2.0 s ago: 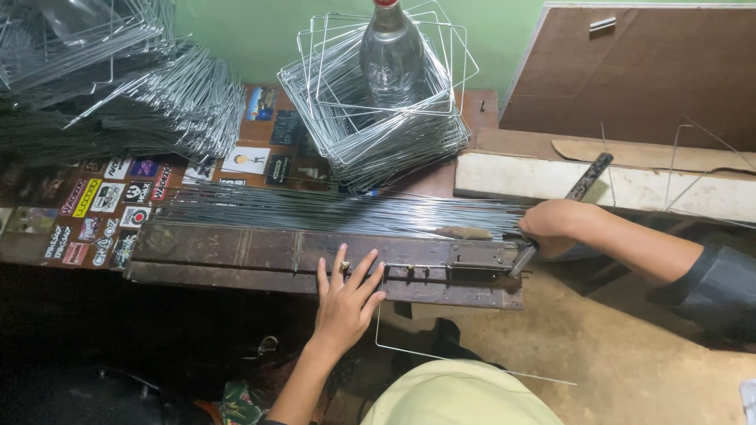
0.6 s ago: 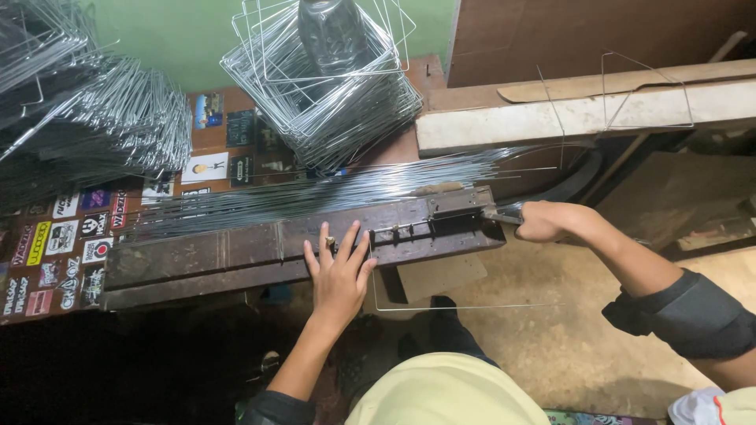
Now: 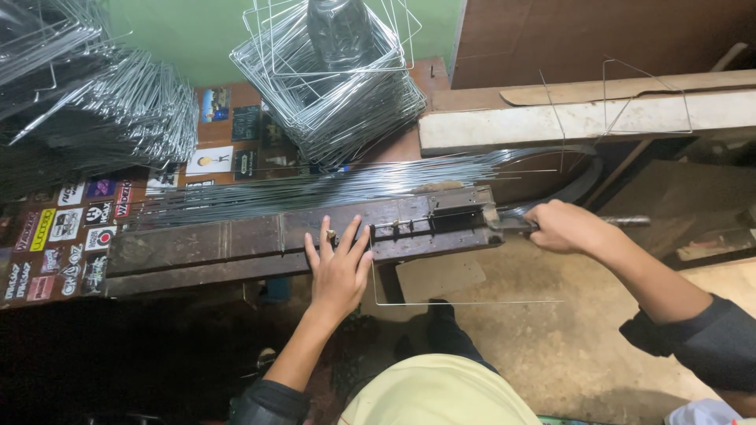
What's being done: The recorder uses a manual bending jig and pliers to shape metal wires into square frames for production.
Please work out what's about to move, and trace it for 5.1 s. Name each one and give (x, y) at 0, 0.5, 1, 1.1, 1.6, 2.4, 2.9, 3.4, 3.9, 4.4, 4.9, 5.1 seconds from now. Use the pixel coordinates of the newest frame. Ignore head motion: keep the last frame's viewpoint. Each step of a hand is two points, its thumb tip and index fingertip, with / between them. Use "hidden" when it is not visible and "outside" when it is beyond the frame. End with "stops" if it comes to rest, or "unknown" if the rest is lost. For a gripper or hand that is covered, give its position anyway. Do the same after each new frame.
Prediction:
long-handled metal bending wrench: (569, 221) (520, 290) (564, 242) (568, 232) (604, 192) (542, 197) (538, 197) (539, 201) (543, 204) (558, 185) (557, 144) (541, 145)
bent metal wire frame: (378, 290) (378, 290) (384, 278) (381, 257) (363, 207) (371, 266) stops
left hand: (370, 256)/(367, 230) (367, 260)/(368, 230) (377, 250)/(376, 226) (373, 243)/(377, 228) (359, 222)/(363, 195) (375, 267)/(362, 227) (370, 268)/(357, 234) (368, 256)/(368, 228) stops
right hand: (537, 236)/(535, 233) (510, 315)/(503, 309) (554, 260)/(529, 250) (555, 251)/(533, 239) (559, 199)/(548, 183) (519, 209)/(505, 195) (517, 208)/(501, 194) (514, 209)/(499, 196) (513, 209)/(504, 196) (540, 197)/(528, 185) (539, 179)/(538, 168) (527, 186)/(527, 173)

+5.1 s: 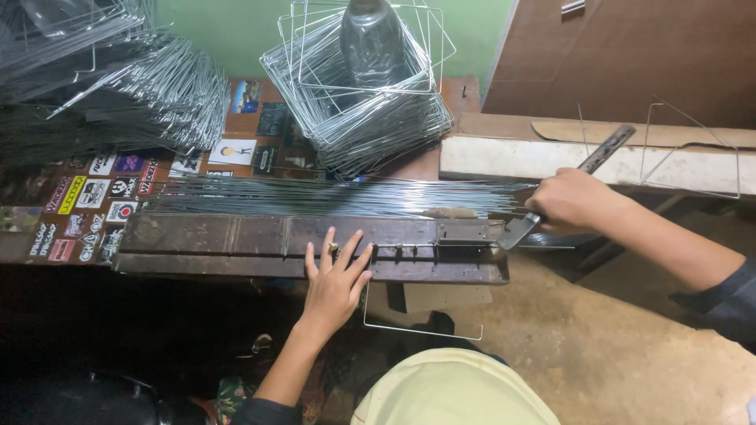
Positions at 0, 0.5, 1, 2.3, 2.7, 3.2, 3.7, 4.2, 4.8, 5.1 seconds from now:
long-handled metal bending wrench: (567, 187) (539, 179) (501, 175) (554, 207) (573, 232) (572, 252) (554, 260) (557, 264) (574, 278) (518, 296)
right hand: (545, 227)/(547, 213) (532, 214)/(541, 212) (514, 209)/(508, 206) (536, 235)/(539, 232) (543, 251)/(549, 251) (540, 262)/(551, 265) (532, 276)/(550, 282) (531, 277)/(551, 284) (539, 281)/(546, 278) (491, 306)/(499, 303)

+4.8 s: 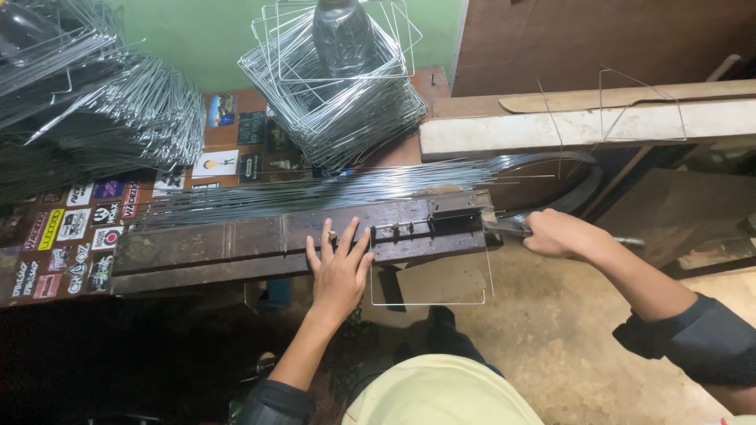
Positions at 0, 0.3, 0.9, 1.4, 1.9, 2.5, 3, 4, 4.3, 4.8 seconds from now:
long-handled metal bending wrench: (561, 233) (514, 256) (509, 252) (507, 227) (515, 210) (516, 208) (515, 202) (506, 211) (509, 218) (517, 219)
bent metal wire frame: (372, 272) (370, 272) (414, 267) (435, 264) (447, 266) (455, 270) (460, 264) stops
left hand: (370, 257)/(368, 233) (369, 257)/(367, 232) (383, 251)/(376, 223) (412, 267)/(413, 252) (408, 249)/(405, 240) (414, 247)/(408, 223) stops
right hand: (530, 241)/(536, 238) (491, 269)/(498, 267) (492, 261)/(492, 256) (491, 242)/(478, 232) (500, 221)/(485, 209) (499, 214)/(488, 200) (504, 206)/(488, 194) (495, 213)/(484, 192) (488, 231)/(497, 210) (499, 226)/(505, 225)

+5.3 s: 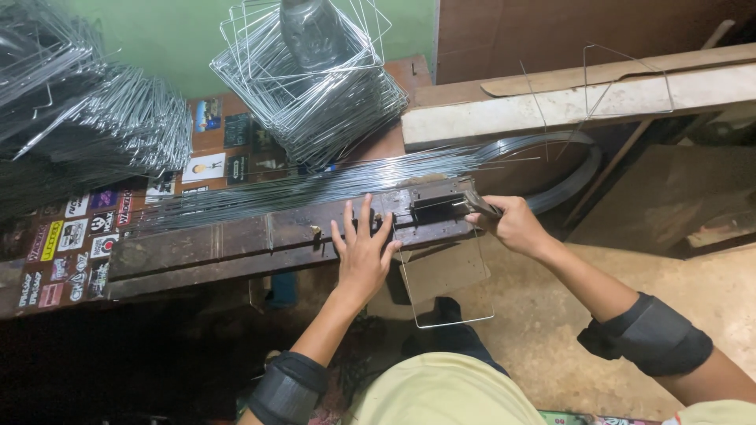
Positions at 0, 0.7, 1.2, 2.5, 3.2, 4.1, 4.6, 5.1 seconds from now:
long-handled metal bending wrench: (491, 213) (483, 211) (481, 217) (505, 209) (533, 147) (475, 128) (465, 129) (465, 137)
right hand: (468, 217)/(474, 218) (460, 219)/(466, 218) (457, 225)/(461, 216) (494, 214)/(468, 196) (525, 181)/(508, 174) (484, 162)/(487, 160) (471, 160)/(471, 159) (480, 163)/(472, 161)

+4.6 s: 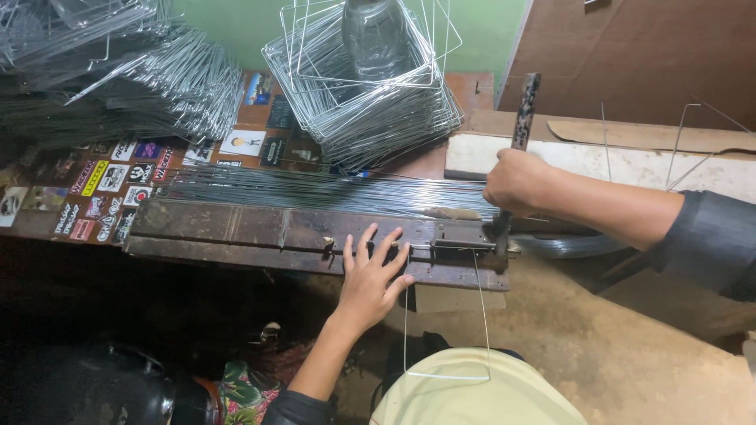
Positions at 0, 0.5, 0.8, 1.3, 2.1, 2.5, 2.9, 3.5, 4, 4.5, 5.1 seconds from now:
long-handled metal bending wrench: (516, 168) (514, 176) (513, 177) (538, 189) (581, 250) (578, 266) (565, 266) (556, 232) (492, 189) (483, 192) (483, 192)
left hand: (412, 280)/(407, 248) (413, 279)/(409, 248) (413, 276)/(408, 247) (412, 277)/(407, 249) (413, 280)/(406, 248) (413, 280)/(405, 246) (413, 279)/(406, 246) (410, 275)/(405, 249) (412, 274)/(407, 245) (414, 272)/(408, 247) (417, 259)/(411, 245)
right hand: (514, 203)/(514, 201) (522, 208)/(515, 204) (521, 210)/(515, 204) (533, 227)/(533, 221) (543, 261)/(555, 259) (539, 266)/(552, 266) (537, 270)/(547, 270) (543, 246)/(548, 242) (474, 201)/(461, 188) (503, 222)/(509, 217) (479, 304)/(483, 313)

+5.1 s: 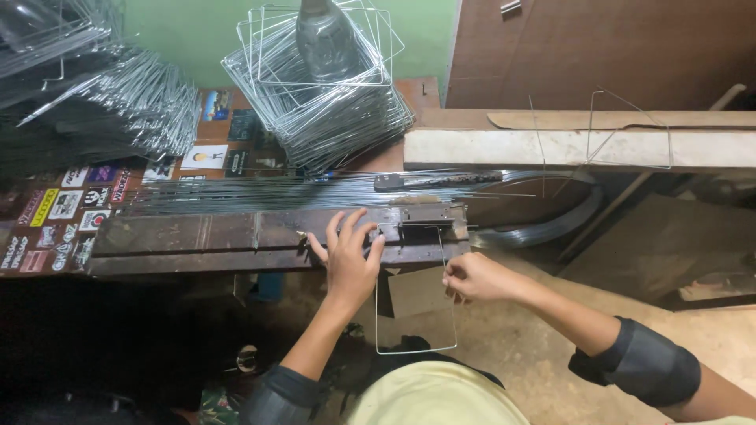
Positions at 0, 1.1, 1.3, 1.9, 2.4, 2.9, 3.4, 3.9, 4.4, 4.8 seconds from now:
bent metal wire frame: (415, 290) (373, 273) (368, 268) (362, 261) (360, 247) (374, 257) (370, 234) (355, 193) (346, 150) (341, 79)
left hand: (383, 241)/(376, 230) (298, 219)/(310, 220) (298, 222)/(309, 229) (299, 218)/(308, 226) (297, 204)/(306, 214) (315, 214)/(319, 227) (300, 207)/(312, 212) (268, 204)/(281, 204) (260, 175)/(272, 177) (260, 110)/(264, 94)
right hand: (443, 279)/(448, 288) (442, 267)/(428, 232) (429, 261)/(414, 246) (406, 244)/(390, 233) (410, 229)/(398, 224) (409, 239)/(398, 232) (420, 226)/(408, 214) (436, 217)/(441, 183) (423, 184)/(425, 143) (428, 99)/(424, 61)

